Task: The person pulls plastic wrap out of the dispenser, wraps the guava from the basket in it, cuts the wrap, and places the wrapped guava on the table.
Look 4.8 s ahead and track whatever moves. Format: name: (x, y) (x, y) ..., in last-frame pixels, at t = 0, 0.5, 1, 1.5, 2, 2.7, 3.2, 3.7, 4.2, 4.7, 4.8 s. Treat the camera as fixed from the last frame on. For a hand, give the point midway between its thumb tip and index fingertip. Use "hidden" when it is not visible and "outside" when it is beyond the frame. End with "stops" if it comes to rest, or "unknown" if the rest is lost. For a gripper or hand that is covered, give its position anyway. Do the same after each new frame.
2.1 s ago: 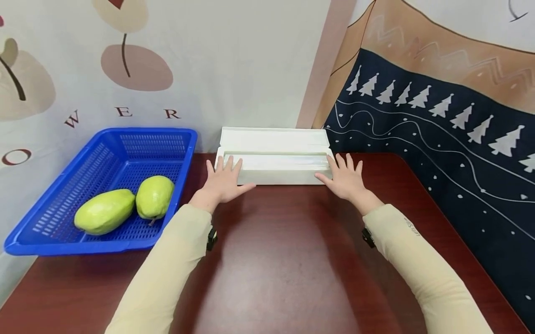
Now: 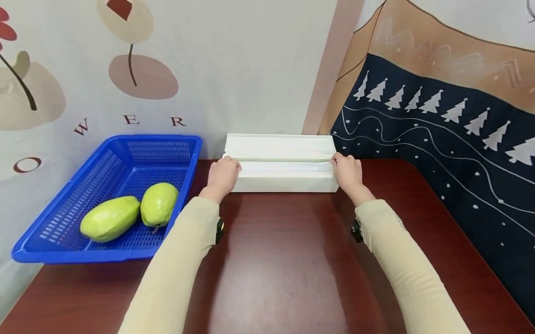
clear plastic wrap sheet: (285, 167) (285, 166) (286, 165) (284, 165) (284, 164) (283, 162) (282, 158) (282, 152) (283, 146) (283, 138) (283, 136)
left hand: (231, 168) (229, 167) (229, 165) (229, 160) (229, 157) (225, 151) (220, 145) (217, 135) (211, 124) (207, 110) (205, 108)
right hand: (326, 161) (328, 156) (328, 156) (325, 154) (324, 154) (327, 148) (329, 141) (336, 132) (341, 121) (347, 106) (348, 104)

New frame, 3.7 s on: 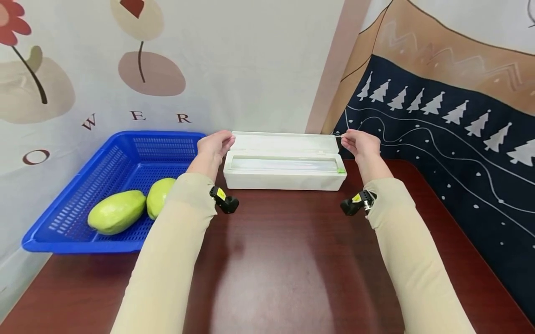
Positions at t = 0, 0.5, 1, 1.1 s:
clear plastic wrap sheet: (287, 150) (288, 144) (288, 136) (288, 134)
left hand: (222, 132) (218, 121) (214, 107) (213, 104)
right hand: (340, 131) (345, 120) (352, 105) (353, 103)

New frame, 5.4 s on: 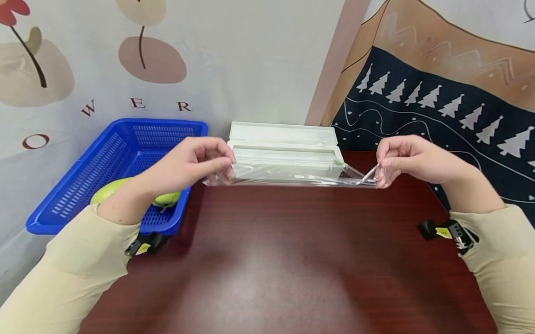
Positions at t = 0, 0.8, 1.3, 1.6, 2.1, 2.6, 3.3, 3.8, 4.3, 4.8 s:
clear plastic wrap sheet: (293, 173) (288, 211) (285, 219) (284, 221) stops
left hand: (223, 165) (236, 234) (239, 256) (231, 268) (241, 249) (238, 235) (241, 236) (234, 172) (176, 138) (153, 164)
right hand: (374, 166) (348, 223) (334, 249) (338, 267) (325, 255) (318, 236) unknown

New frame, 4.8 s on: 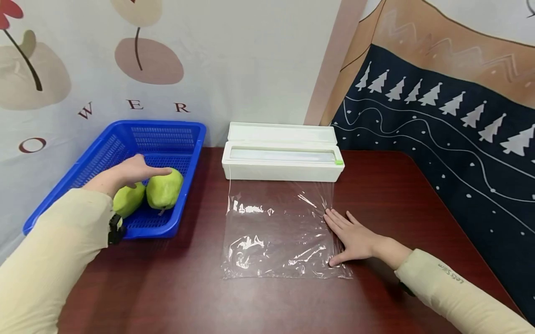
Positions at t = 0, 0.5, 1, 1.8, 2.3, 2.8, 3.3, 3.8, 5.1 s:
green guava: (165, 188) (168, 187) (166, 186) (162, 159) (189, 134) (250, 152) (283, 178) (285, 198) (284, 211)
left hand: (149, 166) (158, 179) (158, 179) (151, 146) (177, 121) (237, 146) (273, 173) (276, 193) (274, 206)

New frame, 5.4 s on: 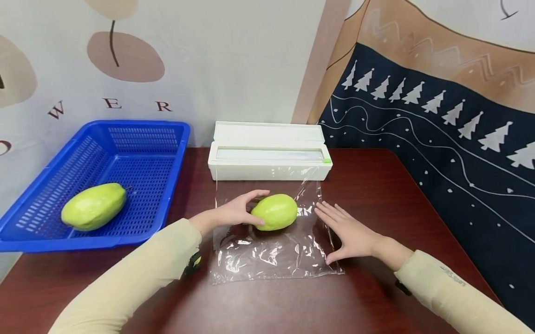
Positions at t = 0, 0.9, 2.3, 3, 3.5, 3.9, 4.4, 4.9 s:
clear plastic wrap sheet: (273, 232) (271, 231) (270, 213) (270, 208) (270, 207) (271, 205) stops
left hand: (260, 206) (220, 271) (213, 256) (209, 243) (209, 229) (211, 211) (212, 193) (213, 187)
right hand: (312, 236) (320, 268) (328, 240) (329, 221) (329, 212) (330, 206) (324, 197) (318, 193)

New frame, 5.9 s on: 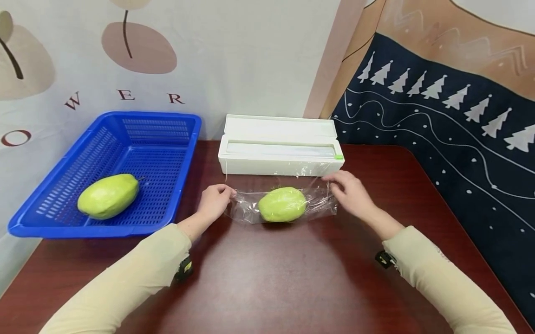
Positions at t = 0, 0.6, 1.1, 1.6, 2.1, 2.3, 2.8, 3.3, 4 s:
clear plastic wrap sheet: (281, 198) (279, 197) (281, 195) (281, 194) (280, 191) (281, 190) (280, 187) (281, 184) (280, 182)
green guava: (282, 204) (283, 203) (283, 203) (281, 201) (280, 198) (280, 197) (281, 192) (281, 189) (280, 186)
left hand: (224, 193) (218, 180) (266, 202) (266, 204) (263, 201) (264, 198) (266, 192) (263, 186) (262, 181)
right hand: (317, 185) (290, 205) (290, 203) (286, 209) (287, 204) (287, 201) (286, 193) (289, 190) (288, 187)

